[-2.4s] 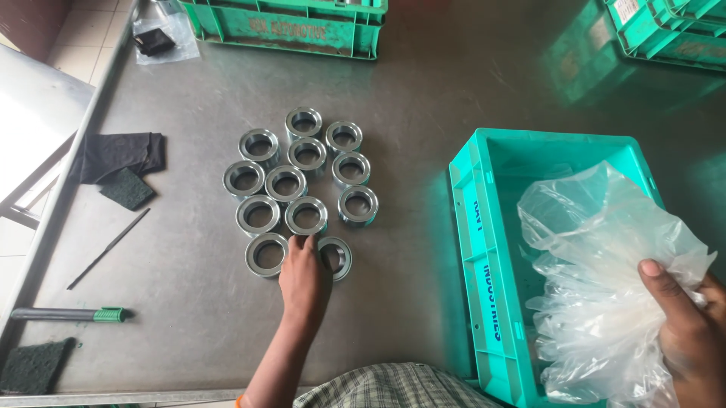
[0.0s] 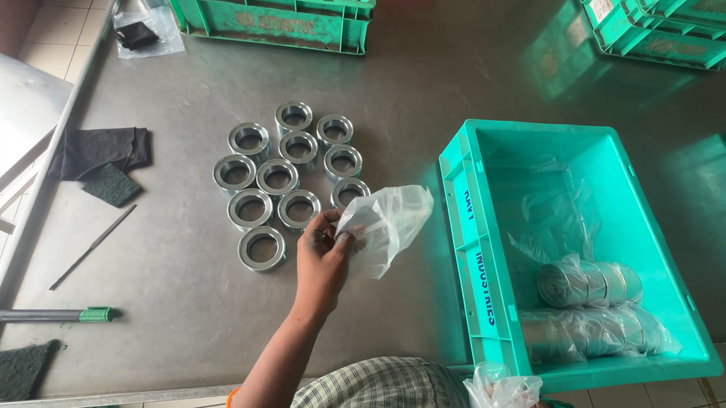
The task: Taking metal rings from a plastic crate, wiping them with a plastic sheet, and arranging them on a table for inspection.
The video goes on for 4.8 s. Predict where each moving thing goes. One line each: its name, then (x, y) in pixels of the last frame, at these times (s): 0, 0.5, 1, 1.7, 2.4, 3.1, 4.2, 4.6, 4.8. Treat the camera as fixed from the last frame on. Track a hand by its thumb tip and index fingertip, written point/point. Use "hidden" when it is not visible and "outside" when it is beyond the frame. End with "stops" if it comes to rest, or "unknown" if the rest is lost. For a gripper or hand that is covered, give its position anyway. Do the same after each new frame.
bunch of clear plastic bags: hidden hidden hidden (494, 306) (571, 250) (543, 267) (535, 254) (525, 258) (528, 261)
single clear plastic bag: (388, 224) (390, 230) (469, 206) (511, 201) (515, 207) (525, 215) (532, 228) (534, 231) (536, 234)
left hand: (348, 232)/(347, 216) (349, 229)/(350, 214) (434, 213)/(433, 199) (510, 241)/(515, 243) (517, 271)/(520, 255) (514, 273)/(520, 229) (528, 231)/(539, 225) (550, 246)/(544, 237) (526, 260)/(536, 237)

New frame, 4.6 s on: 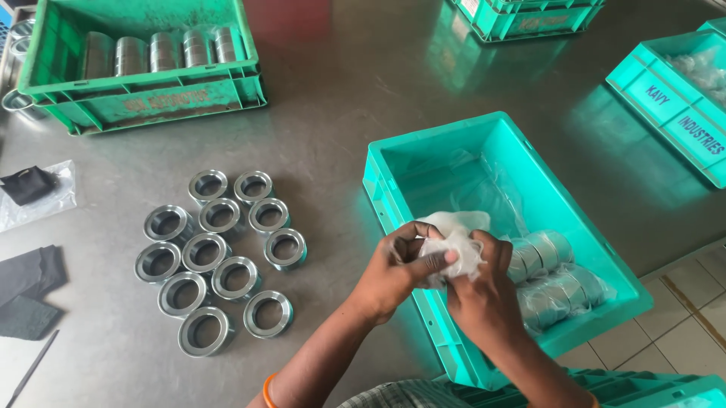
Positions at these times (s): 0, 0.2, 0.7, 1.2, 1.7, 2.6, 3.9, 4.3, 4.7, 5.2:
bunch of clear plastic bags: (456, 254) (455, 258) (456, 233) (470, 230) (505, 206) (448, 195) stops
single clear plastic bag: (456, 227) (454, 230) (456, 233) (470, 230) (505, 206) (448, 195) stops
crumpled clear plastic wrappers: hidden hidden hidden hidden hidden hidden hidden hidden (503, 256) (351, 312)
shiny metal ring: (285, 248) (285, 248) (285, 248) (285, 248) (285, 248) (281, 232) (263, 240) (254, 238) (216, 241) (216, 241)
shiny metal ring: hidden hidden hidden hidden hidden hidden (325, 284) (294, 265) (264, 251) (241, 219)
shiny metal ring: hidden hidden hidden hidden hidden hidden (505, 265) (484, 271) (489, 250) (331, 308)
left hand: (447, 250)/(444, 240) (432, 269)/(434, 244) (460, 271)/(470, 263) (442, 238)/(438, 225) (446, 249)/(433, 228) (273, 254)/(271, 220) (321, 283)/(310, 262) (277, 257)/(278, 252) (282, 250)/(283, 237) (293, 280)/(342, 273)
right hand: (455, 285)/(446, 266) (475, 306)/(467, 286) (473, 240)/(489, 238) (490, 249)/(495, 223) (530, 212)/(528, 200) (462, 260)/(464, 242) (530, 219)/(540, 199) (482, 282)/(482, 268) (507, 240)/(500, 242) (337, 322)/(345, 287)

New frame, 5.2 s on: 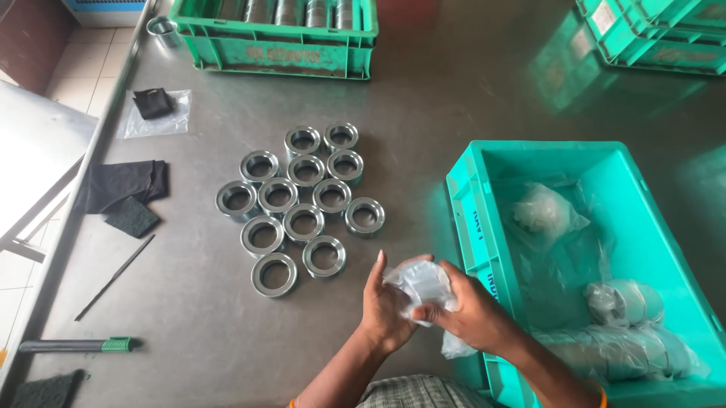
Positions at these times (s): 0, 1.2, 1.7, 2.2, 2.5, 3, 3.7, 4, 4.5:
crumpled clear plastic wrappers: (431, 299) (585, 286) (473, 320) (457, 363) (462, 342) (430, 314) (420, 302) (453, 297) (631, 319)
shiny metal ring: (417, 289) (365, 216) (357, 211) stops
shiny metal ring: (607, 303) (581, 292) (444, 280) (416, 321) (443, 295) (407, 304) (395, 303) (389, 303) (381, 279)
left hand: (380, 252)/(429, 259) (353, 242)/(367, 220) (421, 265)/(440, 237) (376, 258)/(433, 252) (405, 293)/(419, 278) (378, 279)/(417, 261) (375, 272)/(414, 274) (365, 261)/(407, 271) (391, 279)/(388, 255)
right hand: (418, 305)/(426, 273) (573, 296)/(577, 269) (463, 317)/(465, 277) (452, 337)/(437, 297) (466, 303)/(454, 278) (432, 317)/(427, 297) (419, 288)/(442, 270) (467, 283)/(486, 262) (649, 301)/(656, 290)

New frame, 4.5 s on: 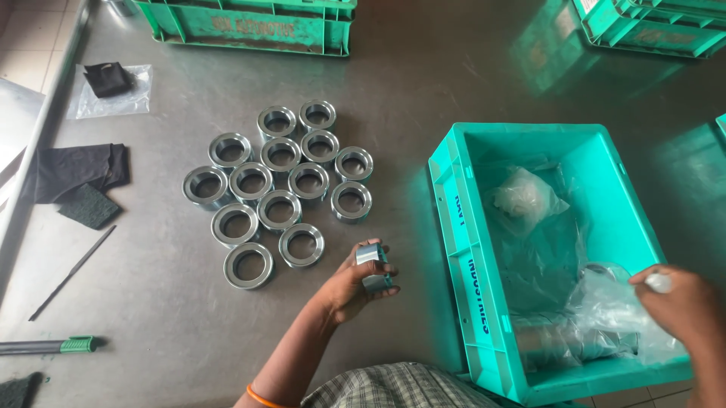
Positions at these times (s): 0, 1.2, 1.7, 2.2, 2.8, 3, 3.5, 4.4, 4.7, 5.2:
crumpled clear plastic wrappers: (618, 308) (596, 315) (592, 314) (610, 286) (424, 342) (434, 350) (430, 319) (578, 343) (559, 320) (547, 328)
shiny metal ring: (373, 267) (375, 262) (364, 243) (350, 209) stops
shiny metal ring: (605, 280) (603, 282) (601, 279) (600, 253) (413, 280) (419, 283) (407, 273) (303, 281) (303, 276) (291, 263)
left hand: (383, 267)/(380, 243) (380, 263)/(374, 247) (353, 238)/(351, 229) (338, 203)/(335, 186) (393, 253)/(417, 237) (403, 248)/(434, 242) (390, 266)/(420, 255) (302, 315)/(309, 290) (305, 302)/(278, 261) (276, 289)/(258, 244)
right hand: (637, 290)/(644, 281) (596, 287)/(615, 272) (583, 280)/(611, 266) (620, 257)/(623, 254) (414, 322)/(415, 270) (428, 326)/(428, 291) (439, 311)/(439, 277) (524, 336)/(524, 301) (514, 275)/(503, 266) (503, 300)/(489, 281)

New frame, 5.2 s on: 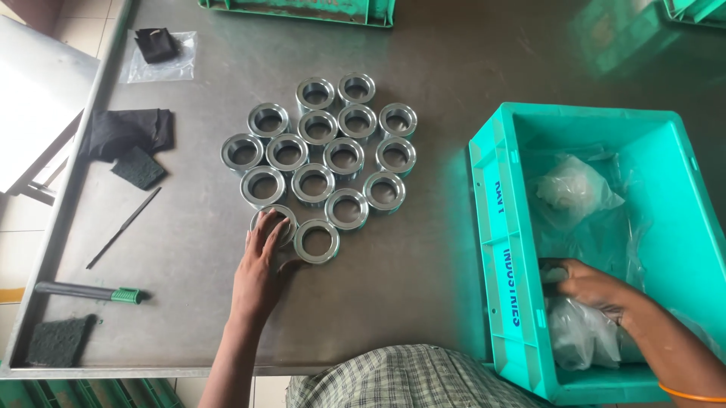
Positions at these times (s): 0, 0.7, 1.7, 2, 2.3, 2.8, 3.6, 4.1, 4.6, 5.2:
crumpled clear plastic wrappers: (584, 332) (565, 347) (603, 386) (595, 383) (584, 376) (594, 382) (598, 344) (457, 333) (463, 298) (634, 378)
shiny metal ring: (552, 278) (520, 258) (402, 258) (410, 241) (432, 243) (417, 236) (407, 206) stops
shiny metal ring: hidden hidden hidden hidden hidden hidden (565, 274) (430, 293) (429, 275) (382, 242)
left hand: (301, 264)/(285, 218) (448, 235)/(495, 231) (393, 253)/(408, 218) (415, 226)/(403, 210) (426, 227)/(430, 228) (404, 222)/(408, 213) (502, 249)/(523, 233) (392, 226)/(465, 231) (401, 240)/(438, 252) (390, 269)/(393, 249)
right hand: (537, 297)/(522, 275) (579, 280)/(579, 243) (562, 327)/(559, 314) (548, 323)/(547, 313) (557, 323)/(552, 320) (557, 329)/(556, 323) (596, 312)/(604, 263) (464, 320)/(449, 281) (471, 287)/(482, 274) (578, 318)/(587, 293)

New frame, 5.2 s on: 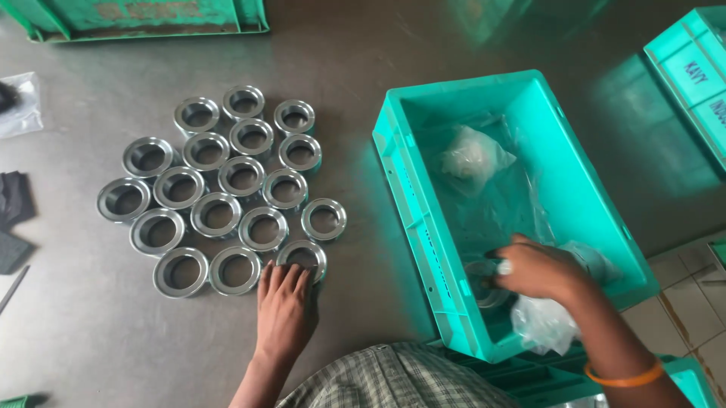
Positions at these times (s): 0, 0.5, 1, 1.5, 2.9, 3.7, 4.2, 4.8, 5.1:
crumpled clear plastic wrappers: (544, 322) (505, 317) (534, 303) (387, 351) (569, 311) (534, 289) (516, 278) (387, 355) (353, 376)
shiny metal ring: (263, 229) (263, 229) (263, 229) (263, 229) (263, 229) (228, 229) (227, 214) (201, 245) (201, 245)
shiny metal ring: (235, 271) (235, 271) (235, 271) (235, 271) (235, 271) (203, 272) (193, 277) (169, 289) (169, 289)
shiny metal ring: (302, 262) (276, 261) (260, 259) stops
shiny metal ring: (488, 283) (493, 269) (500, 251) (339, 296) (230, 336) (184, 334) stops
shiny metal ring: hidden hidden hidden (464, 306) (498, 287) (493, 285) (491, 284) (345, 340) (310, 376)
left hand: (310, 291)/(308, 270) (327, 291)/(320, 269) (407, 290)/(421, 265) (295, 275)/(338, 240) (255, 345)/(248, 314) (292, 268)/(224, 222) (264, 254)/(230, 205) (306, 330)/(333, 258) (284, 300)/(348, 261)
right hand: (491, 283)/(495, 256) (484, 266)/(475, 261) (519, 258)/(536, 259) (349, 326)/(349, 274) (498, 278)/(515, 268) (494, 291)/(489, 286) (504, 285)/(485, 253) (370, 359)/(353, 301) (358, 394)/(337, 342)

